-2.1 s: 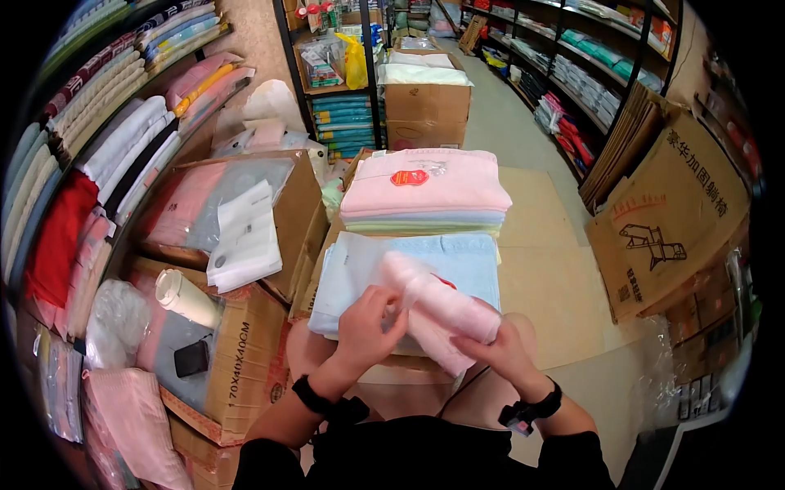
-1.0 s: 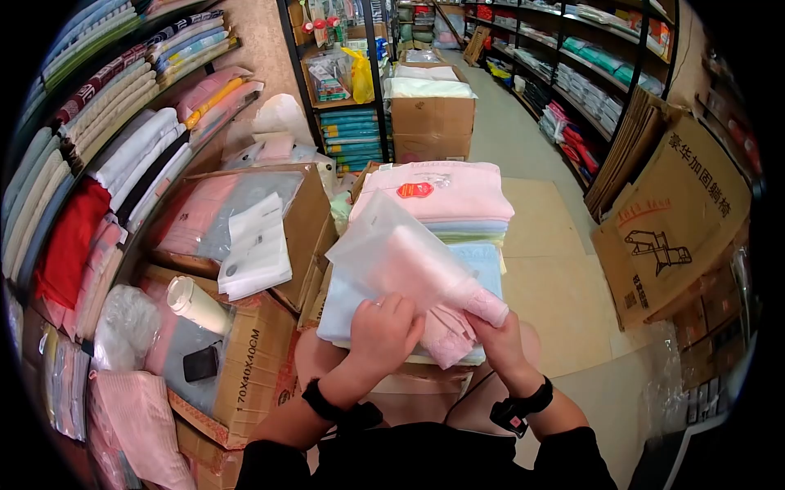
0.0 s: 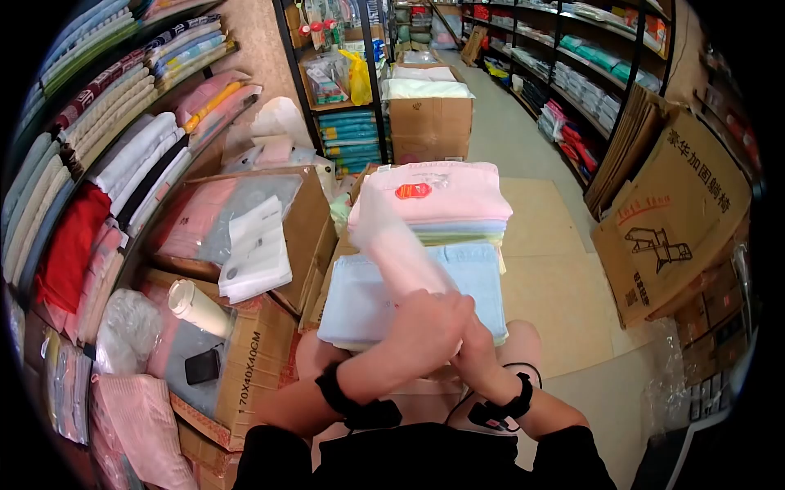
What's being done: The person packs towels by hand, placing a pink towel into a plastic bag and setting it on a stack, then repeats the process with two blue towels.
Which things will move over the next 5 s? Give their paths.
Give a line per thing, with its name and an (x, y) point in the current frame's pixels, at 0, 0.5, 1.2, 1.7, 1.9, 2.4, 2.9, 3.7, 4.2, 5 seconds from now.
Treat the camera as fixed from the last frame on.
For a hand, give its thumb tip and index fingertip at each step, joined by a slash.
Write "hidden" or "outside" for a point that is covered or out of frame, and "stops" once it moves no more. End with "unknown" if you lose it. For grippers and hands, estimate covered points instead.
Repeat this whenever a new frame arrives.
folded pink towel: (412, 271) (442, 273) (443, 264) (417, 256) (423, 256) (433, 264) (453, 261) (444, 281) (417, 272) (428, 307)
frosted plastic bag: (397, 249) (431, 256) (433, 251) (412, 244) (418, 245) (429, 259) (451, 250) (444, 280) (417, 272) (435, 306)
left hand: (462, 319)/(453, 316) (430, 325)/(420, 315) (457, 352)/(452, 351) (463, 325)/(459, 319) (458, 322)/(457, 319) (472, 326)/(462, 324) (436, 324)/(429, 318) (459, 351)/(452, 351) (474, 328)/(472, 322) (382, 286)/(385, 271)
right hand: (443, 334)/(448, 300) (479, 298)/(476, 282) (462, 301)/(471, 275) (445, 327)/(451, 296) (446, 325)/(451, 305) (463, 315)/(464, 301) (484, 296)/(478, 283) (463, 303)/(469, 275) (429, 329)/(436, 299) (491, 280)/(479, 288)

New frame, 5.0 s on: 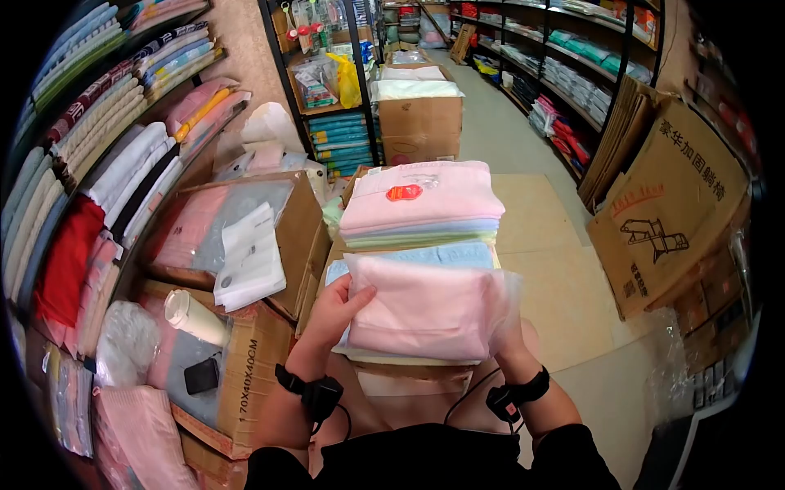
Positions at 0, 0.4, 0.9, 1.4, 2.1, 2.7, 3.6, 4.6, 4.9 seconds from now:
folded pink towel: (422, 309) (415, 306) (409, 294) (412, 304) (413, 313) (408, 309) (402, 309) (407, 308) (410, 310)
frosted plastic bag: (429, 307) (417, 305) (410, 293) (415, 304) (417, 313) (412, 309) (408, 309) (413, 307) (416, 309)
left hand: (375, 290)/(378, 275) (357, 275)/(363, 271) (342, 270)/(353, 267) (354, 277)/(364, 273) (392, 310)/(380, 289) (444, 357)/(449, 343) (444, 355)/(447, 344) (425, 353)/(413, 304) (348, 315)/(339, 298)
right hand: (485, 280)/(474, 288) (462, 306)/(460, 298) (478, 308)/(481, 293) (466, 301)/(462, 292) (450, 304)/(442, 297) (454, 285)/(449, 284) (455, 293)/(451, 279) (467, 293)/(470, 298) (479, 296)/(479, 303)

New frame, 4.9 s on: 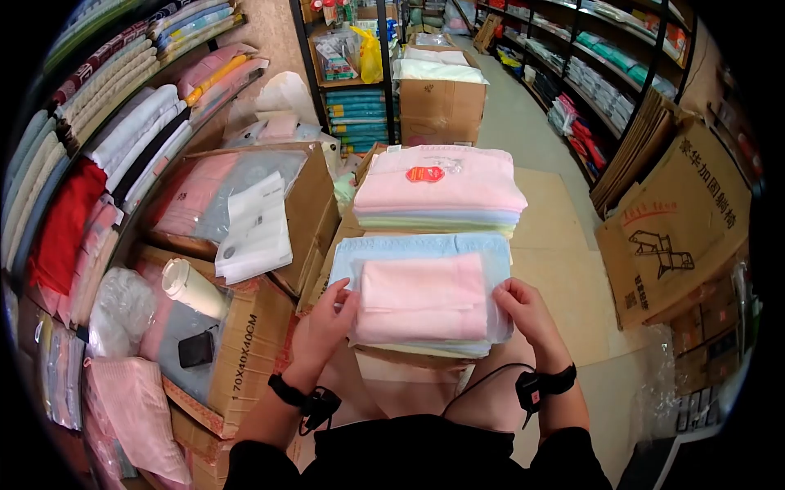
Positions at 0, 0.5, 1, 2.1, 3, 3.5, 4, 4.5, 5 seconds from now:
folded pink towel: (423, 298) (438, 319) (430, 287) (435, 278) (435, 284) stops
frosted plastic bag: (429, 298) (446, 320) (436, 295) (435, 286) (434, 291) (433, 290) (431, 292) (437, 290) (437, 290)
left hand: (357, 297)/(348, 278) (378, 292)/(397, 297) (387, 282)/(378, 305) (408, 338)/(418, 343) (450, 349)/(458, 351) (458, 348)/(463, 354) (443, 346)/(446, 351) (403, 343)/(402, 345) (436, 364)/(443, 371)
right hand: (496, 290)/(494, 297) (517, 322)/(509, 321) (514, 316)/(503, 319) (481, 331)/(473, 346) (474, 347)/(467, 362) (471, 352)/(465, 365) (468, 356)/(468, 367) (489, 343)/(485, 357) (464, 351)/(458, 359)

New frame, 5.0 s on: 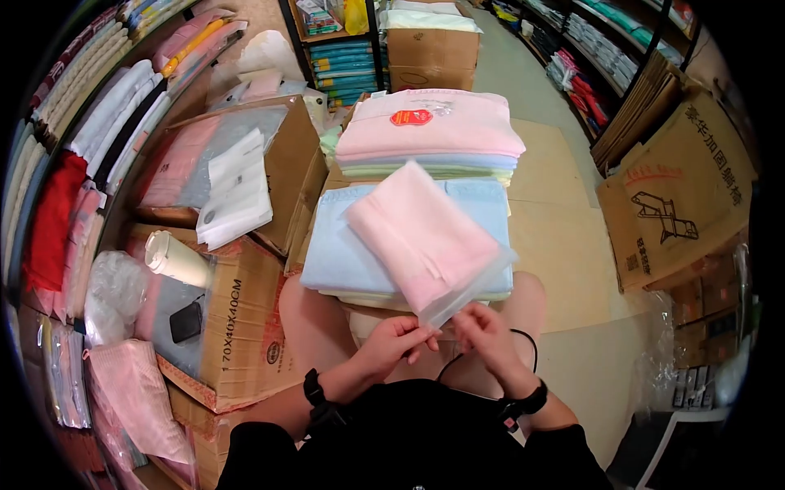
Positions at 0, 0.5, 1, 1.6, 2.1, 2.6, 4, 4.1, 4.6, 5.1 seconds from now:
folded pink towel: (422, 236) (421, 236) (422, 235) (419, 236) (405, 238) (408, 239) (415, 224) (416, 224) (410, 232) (411, 231)
frosted plastic bag: (427, 243) (427, 244) (428, 242) (426, 242) (410, 245) (412, 246) (420, 229) (420, 229) (414, 239) (415, 238)
left hand: (427, 326)/(435, 333) (415, 316)/(425, 323) (426, 310)/(432, 322) (420, 323)/(421, 312) (395, 333)/(390, 325) (393, 324)/(402, 323) (417, 296)/(419, 288) (414, 296)/(414, 289) (401, 322)/(396, 311) (420, 324)/(413, 312)
right hand: (457, 312)/(452, 320) (470, 309)/(462, 318) (451, 324)/(455, 315) (436, 322)/(441, 320) (419, 337)/(423, 343) (411, 316)/(413, 336) (438, 296)/(437, 280) (437, 295)/(436, 283) (442, 311)/(439, 299) (440, 317)/(436, 300)

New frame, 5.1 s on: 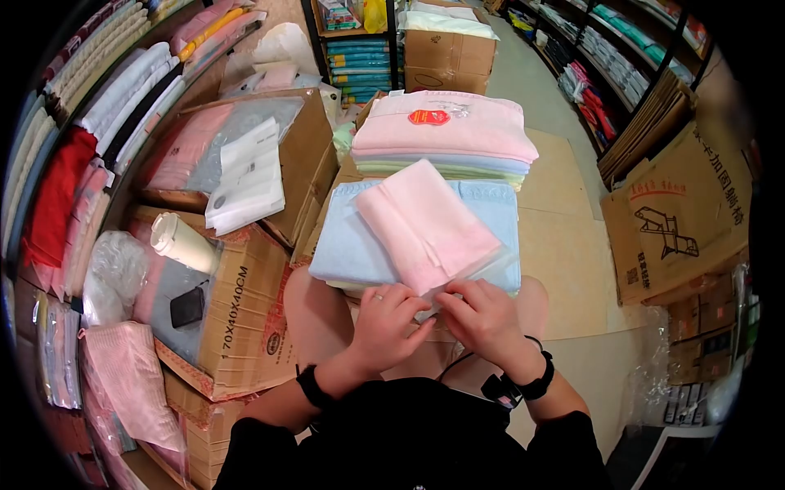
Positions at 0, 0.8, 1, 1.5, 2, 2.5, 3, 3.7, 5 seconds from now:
frosted plastic bag: (429, 234) (424, 237) (421, 239) (422, 242) (421, 244) (421, 243) (420, 242) (415, 242) (426, 233)
left hand: (429, 319)/(423, 307) (416, 320)/(413, 309) (400, 318)/(395, 313) (387, 324)/(381, 326) (376, 320)/(370, 322) (379, 323)/(381, 321) (388, 326)/(392, 314) (383, 314)/(382, 309) (397, 289)/(401, 290)
right hand: (449, 314)/(447, 295) (436, 315)/(434, 304) (425, 319)/(421, 309) (419, 322)/(416, 311) (417, 321)/(414, 311) (417, 309)/(418, 304) (417, 315)/(417, 308) (412, 316)/(409, 306) (443, 289)/(445, 281)

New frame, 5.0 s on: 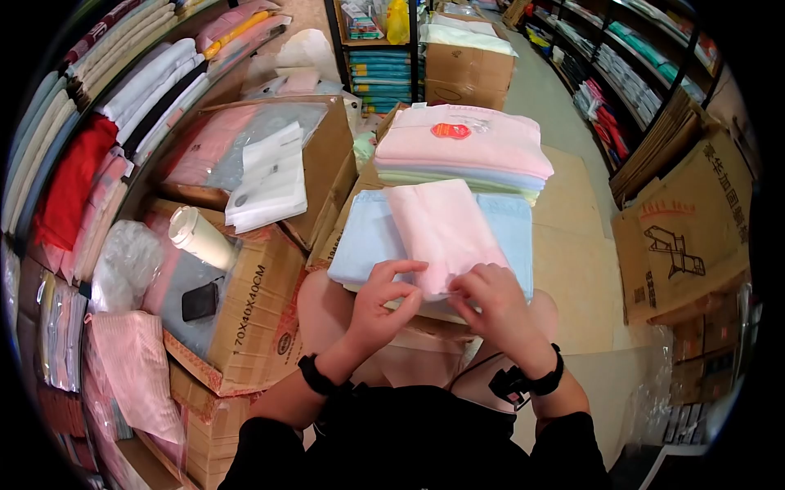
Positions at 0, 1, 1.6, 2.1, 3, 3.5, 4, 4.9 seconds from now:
folded pink towel: (445, 236) (439, 253) (415, 251) (419, 251) (429, 260) (431, 267) (406, 215) (351, 85)
frosted plastic bag: (446, 241) (441, 261) (413, 259) (418, 260) (433, 270) (435, 279) (406, 218) (351, 85)
left hand: (416, 293)/(420, 295) (422, 330)/(430, 342) (431, 319)/(438, 317) (370, 312)/(377, 316) (404, 347)/(410, 359) (393, 323)/(402, 288) (384, 240)/(384, 215) (367, 261)/(348, 242)
right hand: (460, 295)/(463, 287) (467, 305)/(460, 327) (454, 326)/(448, 346) (468, 318)/(464, 342) (478, 307)/(469, 329) (508, 304)/(482, 309) (574, 280)/(545, 298) (524, 288)/(498, 309)

